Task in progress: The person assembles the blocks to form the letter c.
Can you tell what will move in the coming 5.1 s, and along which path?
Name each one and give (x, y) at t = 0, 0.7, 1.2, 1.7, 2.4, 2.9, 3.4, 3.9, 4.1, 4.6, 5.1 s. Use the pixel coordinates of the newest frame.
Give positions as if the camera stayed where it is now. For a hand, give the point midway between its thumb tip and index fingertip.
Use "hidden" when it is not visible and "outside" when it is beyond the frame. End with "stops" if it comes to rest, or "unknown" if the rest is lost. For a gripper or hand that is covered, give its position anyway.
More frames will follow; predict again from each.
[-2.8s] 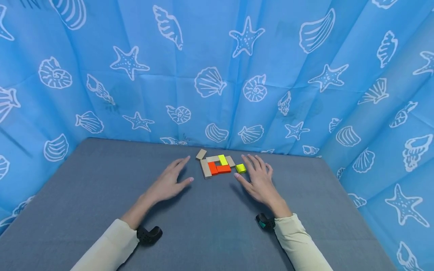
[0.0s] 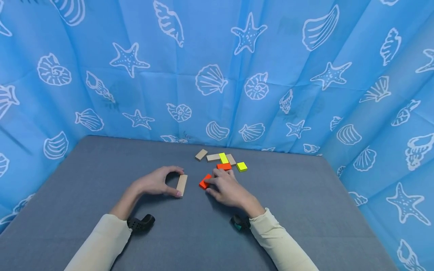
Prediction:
red block: (205, 181) (205, 182) (198, 180) (194, 174) stops
red block: (224, 166) (224, 166) (224, 166) (224, 166) (224, 166) (224, 166) (224, 166) (221, 167) (220, 168) (209, 171) (205, 171)
right hand: (210, 187) (209, 189) (204, 190) (199, 184) (195, 185) (195, 185) (194, 185) (212, 172) (222, 171) (212, 176) (208, 178)

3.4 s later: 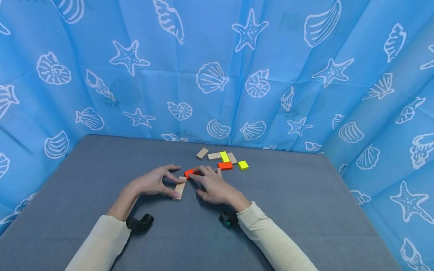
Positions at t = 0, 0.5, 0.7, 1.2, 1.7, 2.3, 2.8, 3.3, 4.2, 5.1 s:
red block: (225, 166) (223, 166) (222, 166) (211, 170) stops
yellow rectangular block: (224, 157) (224, 157) (224, 157) (224, 157) (224, 157) (224, 157) (224, 157) (226, 171) (223, 173) (222, 174)
right hand: (196, 184) (214, 171) (224, 169) (214, 175) (210, 177) (209, 177) (221, 166) (228, 172) (224, 174) (220, 173)

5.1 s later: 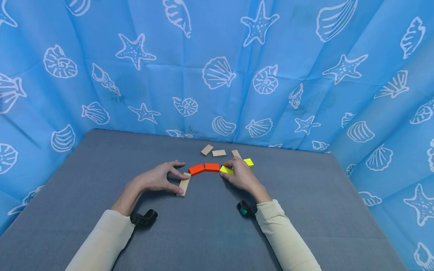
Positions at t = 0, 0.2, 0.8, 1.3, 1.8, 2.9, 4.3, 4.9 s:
short wooden block: (207, 150) (207, 150) (207, 150) (207, 150) (206, 150) (205, 152) (199, 195) (187, 205)
right hand: (225, 170) (225, 170) (226, 165) (220, 152) (210, 149) (207, 152) (203, 193) (192, 203)

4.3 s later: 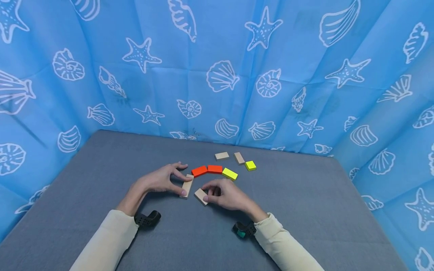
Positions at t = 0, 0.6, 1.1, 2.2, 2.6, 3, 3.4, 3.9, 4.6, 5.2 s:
short wooden block: (202, 196) (190, 206) stops
short wooden block: (222, 156) (222, 156) (222, 156) (222, 156) (222, 156) (221, 156) (221, 156) (219, 155) (210, 199) (209, 203)
right hand: (206, 195) (195, 205) (193, 205) (205, 187) (225, 159) (226, 154) (226, 155) (224, 155) (216, 197) (212, 202)

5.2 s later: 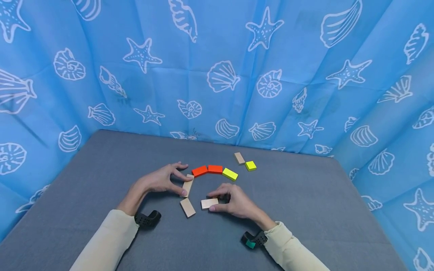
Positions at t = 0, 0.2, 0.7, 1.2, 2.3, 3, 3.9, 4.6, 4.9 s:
short wooden block: (210, 203) (209, 208) (203, 219) stops
short wooden block: (239, 158) (239, 158) (239, 158) (239, 158) (239, 158) (239, 157) (238, 159) (235, 171) (229, 198)
right hand: (213, 202) (211, 207) (204, 219) (203, 220) (234, 174) (243, 157) (242, 159) (238, 172) (231, 199)

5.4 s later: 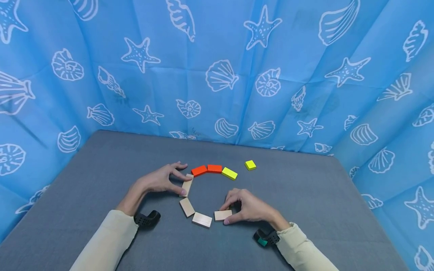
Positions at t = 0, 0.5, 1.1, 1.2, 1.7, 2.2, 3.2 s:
yellow square block: (250, 165) (250, 165) (250, 165) (250, 165) (250, 165) (252, 172) (239, 211)
right hand: (225, 217) (224, 223) (224, 221) (226, 215) (255, 163) (253, 172) (239, 215)

